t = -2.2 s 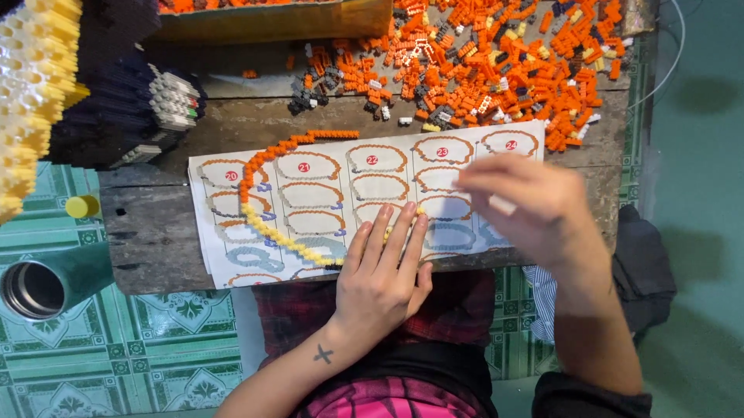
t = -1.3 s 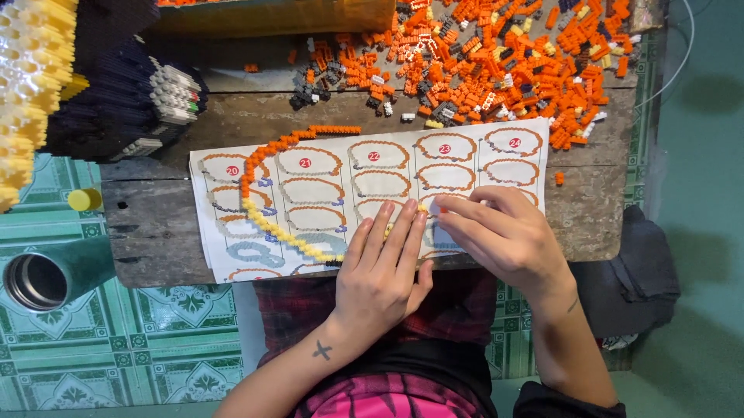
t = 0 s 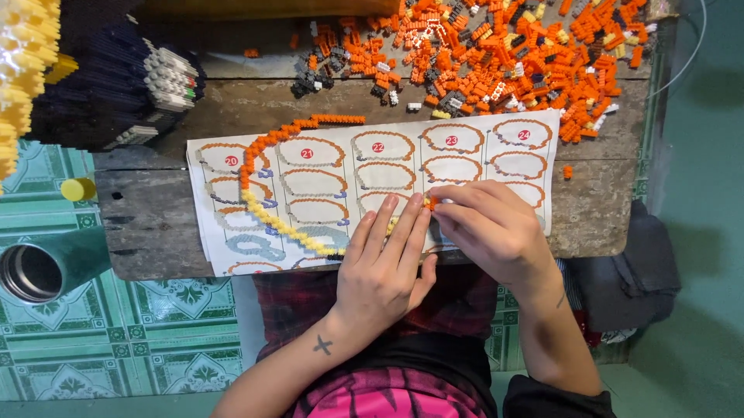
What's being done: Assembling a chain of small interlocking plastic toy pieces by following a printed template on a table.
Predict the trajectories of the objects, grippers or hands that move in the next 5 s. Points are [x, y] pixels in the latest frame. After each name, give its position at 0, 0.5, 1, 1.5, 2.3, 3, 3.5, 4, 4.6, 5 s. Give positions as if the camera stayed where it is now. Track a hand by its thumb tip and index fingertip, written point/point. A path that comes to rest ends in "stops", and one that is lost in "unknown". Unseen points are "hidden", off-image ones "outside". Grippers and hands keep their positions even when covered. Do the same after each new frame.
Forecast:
small orange brick: [568, 172] [568, 172] [568, 172] [568, 169] hidden hidden [441, 200] stops
right hand: [436, 202]/[434, 210] [430, 204]/[430, 204] [435, 205]/[429, 205] [576, 172]/[580, 152] [502, 215]/[503, 206] [471, 209]/[464, 199] [443, 205]/[449, 207] [443, 207]/[447, 205] [446, 214]/[438, 203] [446, 217]/[441, 207]

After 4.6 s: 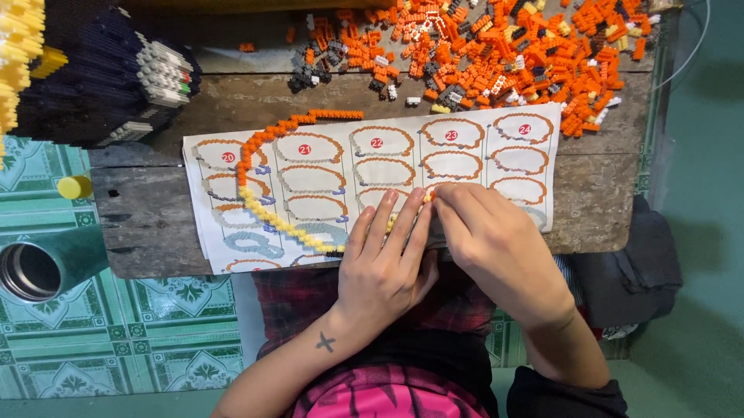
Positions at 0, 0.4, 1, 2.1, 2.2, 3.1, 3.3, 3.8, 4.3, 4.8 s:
right hand: [445, 210]/[437, 199] [445, 213]/[440, 203] [443, 206]/[445, 199] [443, 206]/[447, 201] [443, 205]/[447, 201] [443, 208]/[445, 203] [451, 219]/[447, 218] [444, 200]/[436, 196] stops

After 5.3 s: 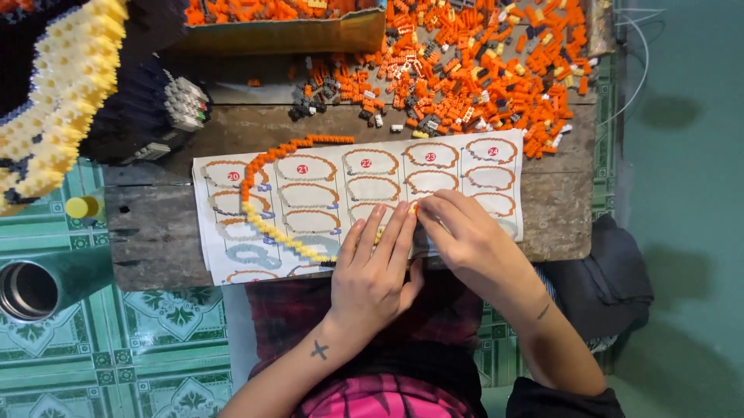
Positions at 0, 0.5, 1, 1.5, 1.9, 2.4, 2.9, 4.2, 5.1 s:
orange and yellow brick chain: [255, 219] [255, 220] [255, 220] [247, 222] [240, 225] [236, 229] [241, 227] [247, 218] [245, 215]
small orange brick: hidden hidden hidden hidden hidden hidden hidden [425, 125] [426, 196]
left hand: [417, 261]/[414, 214] [418, 259]/[414, 215] [412, 241]/[411, 204] [410, 224]/[410, 204] [401, 213]/[407, 212] [401, 212]/[406, 212] [404, 212]/[408, 207] [402, 222]/[411, 218] [389, 243]/[395, 231]
right hand: [423, 214]/[421, 212] [437, 208]/[432, 201] [428, 219]/[426, 213] [422, 215]/[418, 218] [416, 218]/[413, 220] [414, 219]/[414, 220] [420, 215]/[414, 214] [433, 125]/[435, 126] [435, 223]/[434, 217]

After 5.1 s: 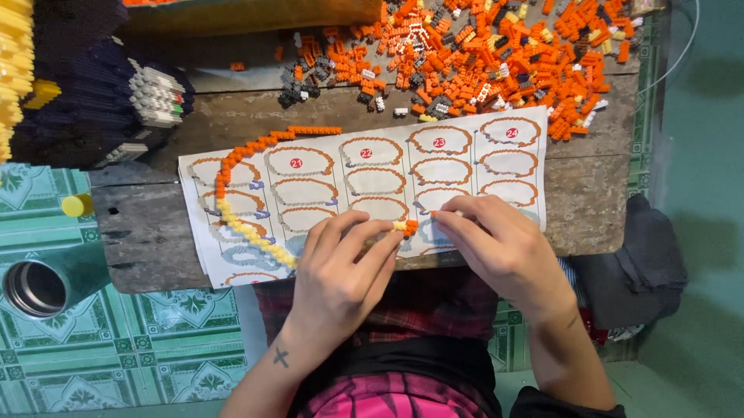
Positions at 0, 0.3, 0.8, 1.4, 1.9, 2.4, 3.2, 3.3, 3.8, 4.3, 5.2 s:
orange and yellow brick chain: [232, 221] [231, 220] [227, 215] [235, 217] [206, 220] [269, 200] [271, 188] stops
small orange brick: [434, 193] [434, 218] hidden hidden hidden [430, 219] [407, 256] stops
left hand: [392, 245]/[398, 233] [393, 241]/[389, 222] [378, 254]/[381, 245] [244, 185]/[219, 156] [177, 191]/[179, 173] [272, 133]/[286, 116] [405, 261]/[393, 262] [405, 260]/[392, 261] stops
right hand: [444, 223]/[442, 216] [452, 227]/[442, 221] [442, 233]/[444, 234] [436, 236]/[431, 225] [435, 237]/[436, 228] [437, 236]/[438, 227] [417, 264]/[417, 255] [415, 262]/[416, 254] [413, 263]/[414, 255] [413, 265]/[421, 260] [414, 266]/[414, 257]

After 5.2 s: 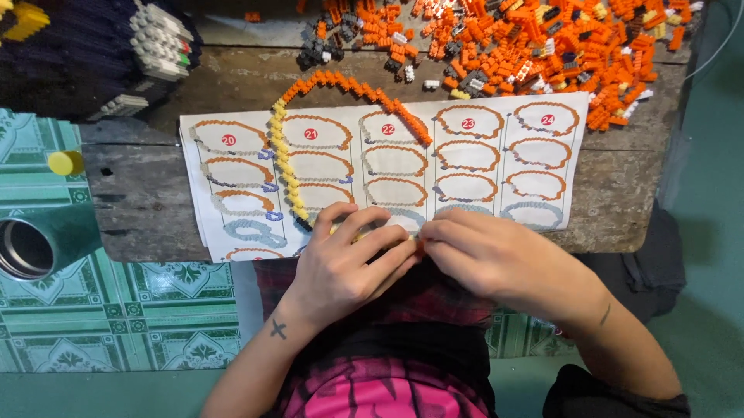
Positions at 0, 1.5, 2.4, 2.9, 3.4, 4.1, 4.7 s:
small orange brick: hidden hidden hidden hidden hidden [482, 26] [471, 104]
right hand: [433, 254]/[434, 244] [431, 252]/[434, 246] [431, 253]/[434, 244] [428, 251]/[445, 265] [427, 259]/[429, 257] [479, 38]/[486, 24] [492, 99]/[479, 104]

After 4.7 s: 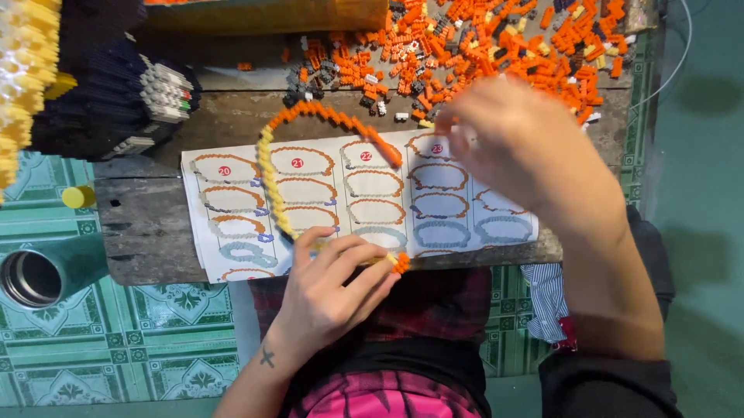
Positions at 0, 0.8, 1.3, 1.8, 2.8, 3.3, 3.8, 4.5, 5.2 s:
orange and yellow brick chain: [271, 183] [254, 156] [254, 156] [255, 155] [255, 159] stops
small orange brick: [437, 133] [430, 216] [426, 219] [428, 218] [429, 218] [430, 216] [437, 208] stops
left hand: [396, 270]/[387, 268] [381, 249]/[370, 245] [380, 249]/[372, 241] [365, 240]/[365, 239] [376, 249]/[372, 242] [372, 252]/[371, 240] [381, 252]/[372, 233] [348, 233]/[355, 225] [388, 255]/[381, 236]
right hand: [455, 129]/[444, 133] [441, 222]/[438, 214] [442, 225]/[434, 218] [439, 226]/[435, 219] [440, 214]/[432, 221] [441, 214]/[433, 221] [440, 215]/[433, 217] [441, 212]/[433, 214] [404, 244]/[392, 232]

